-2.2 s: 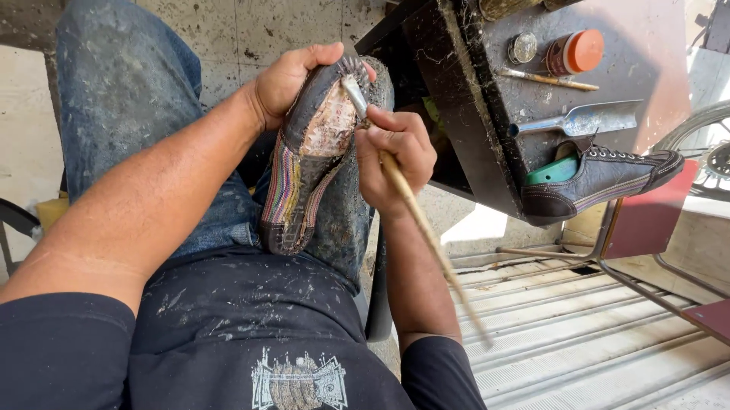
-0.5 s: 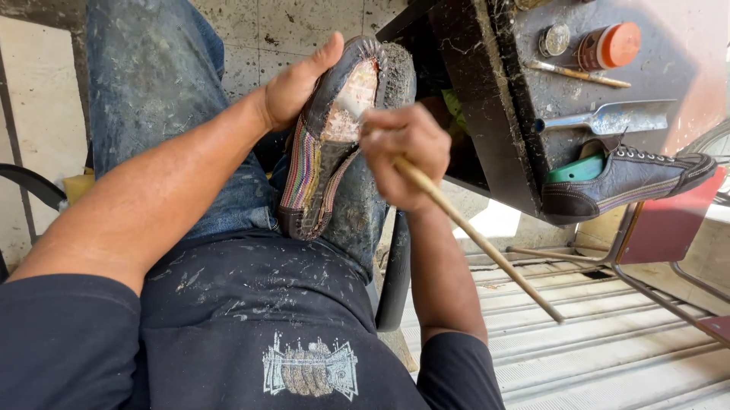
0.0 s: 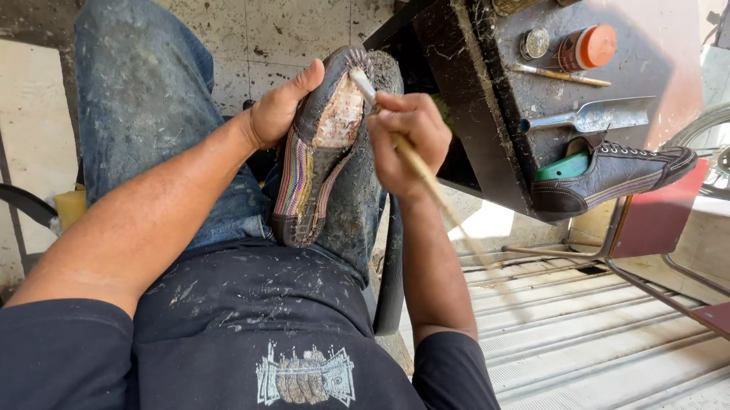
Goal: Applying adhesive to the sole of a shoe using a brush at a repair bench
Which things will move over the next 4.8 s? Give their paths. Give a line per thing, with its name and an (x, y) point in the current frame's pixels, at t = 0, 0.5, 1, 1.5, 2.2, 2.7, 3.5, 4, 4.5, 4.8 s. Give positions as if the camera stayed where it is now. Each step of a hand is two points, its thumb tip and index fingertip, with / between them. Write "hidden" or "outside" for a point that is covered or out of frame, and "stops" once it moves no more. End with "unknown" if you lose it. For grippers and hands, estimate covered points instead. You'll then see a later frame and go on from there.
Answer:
shoe with multicolored striped fabric and exposed sole: (322, 148) (320, 145) (324, 149) (326, 149) (321, 145) (322, 149) (289, 159) (293, 158) (295, 167) (295, 166)
long wooden-handled brush: (439, 197) (441, 177) (423, 188) (385, 209) (408, 206) (639, 186) outside (698, 71) (456, 190) (445, 200)
left hand: (318, 60)/(358, 101) (317, 58)/(359, 96) (322, 56)/(363, 86) (332, 62)/(352, 102) (326, 57)/(364, 85) (317, 97)/(354, 83) (316, 79)/(340, 115) (319, 77)/(344, 114) (325, 81)/(358, 123) (324, 84)/(354, 126)
right hand: (386, 106)/(394, 119) (378, 115)/(386, 125) (374, 97)/(383, 109) (362, 100)/(371, 112) (367, 127)/(376, 136) (599, 85)/(603, 84) outside (697, 5)/(671, 16) (367, 153)/(380, 151) (356, 147)/(366, 151)

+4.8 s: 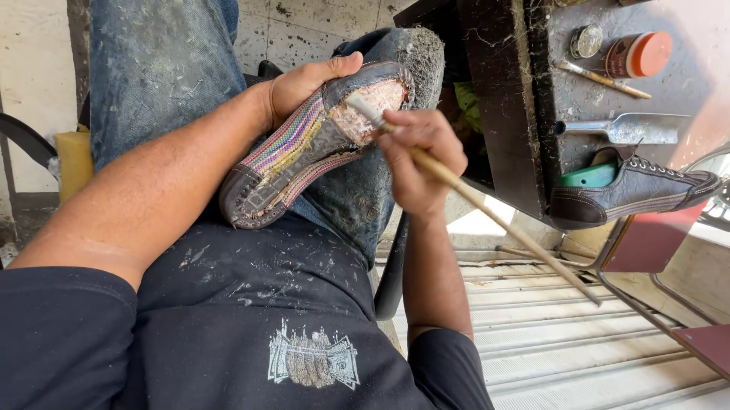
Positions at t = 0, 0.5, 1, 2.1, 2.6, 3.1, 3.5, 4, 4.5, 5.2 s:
long wooden-handled brush: (473, 198) (467, 209) (479, 207) (478, 208) (456, 211) (483, 205) (467, 215) (462, 220) (462, 193) (444, 219)
right hand: (387, 131)/(398, 137) (396, 125)/(404, 138) (387, 142)/(404, 150) (380, 140)/(392, 150) (376, 143)/(385, 156) (403, 128)/(406, 145) (405, 124)/(410, 140) (406, 126)/(413, 143) (383, 137)/(394, 143) (405, 119)/(409, 139)

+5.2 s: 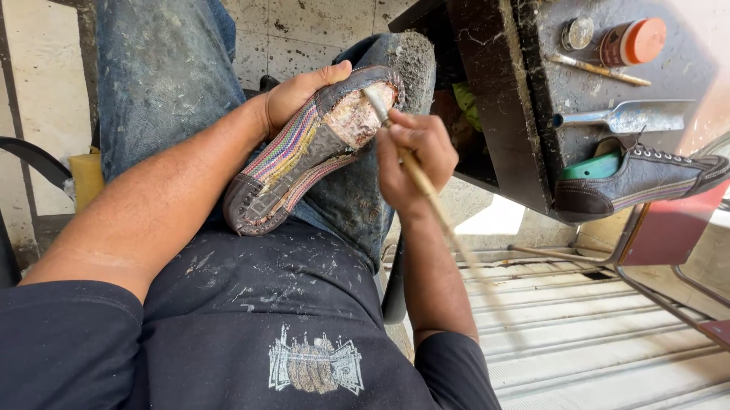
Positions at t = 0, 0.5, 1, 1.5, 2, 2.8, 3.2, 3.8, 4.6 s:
long wooden-handled brush: (443, 216) (459, 209) (461, 194) (455, 186) (444, 208) (451, 195) (537, 204) outside outside
left hand: (348, 64)/(372, 104) (349, 63)/(373, 109) (348, 66)/(376, 108) (348, 69)/(379, 110) (350, 68)/(373, 112) (313, 82)/(337, 129) (331, 82)/(340, 128) (307, 80)/(333, 123) (313, 80)/(329, 127)
right hand: (398, 121)/(403, 140) (374, 142)/(385, 147) (371, 147)/(385, 153) (377, 153)/(389, 152) (362, 159)/(365, 168) (362, 140)/(374, 152) (397, 153)/(414, 160) outside outside

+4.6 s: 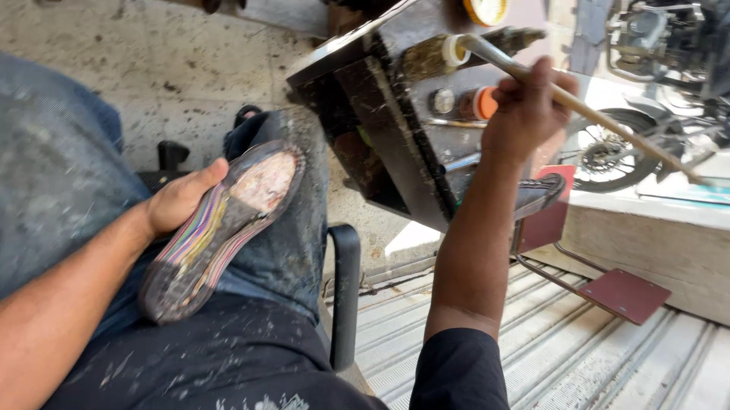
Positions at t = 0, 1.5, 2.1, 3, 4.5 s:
long wooden-handled brush: (582, 108) (376, 261) (403, 247) (375, 275) (368, 283)
left hand: (221, 162)/(245, 199) (228, 174)/(266, 207) (225, 173)/(264, 201) (229, 171)/(262, 207) (227, 172)/(255, 206)
right hand: (544, 64)/(536, 76) (283, 231)/(299, 235) (308, 201)/(318, 209) (276, 250)/(288, 253) (296, 221)/(309, 226)

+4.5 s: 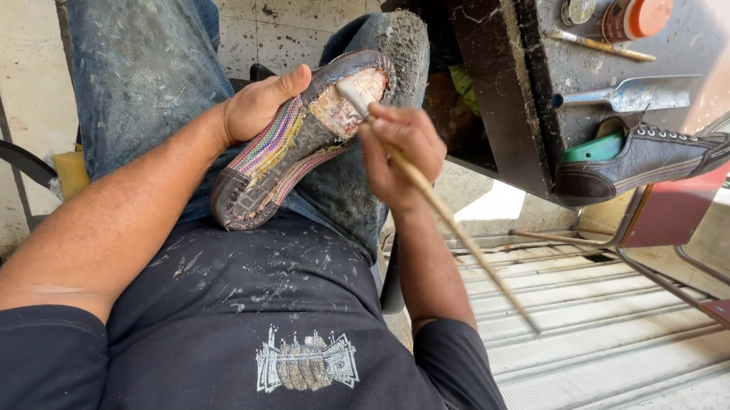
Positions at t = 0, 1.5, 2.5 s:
long wooden-handled brush: (439, 207) (437, 201) (415, 235)
right hand: (369, 123)/(382, 130) (386, 105)/(395, 116) (339, 160)/(349, 168)

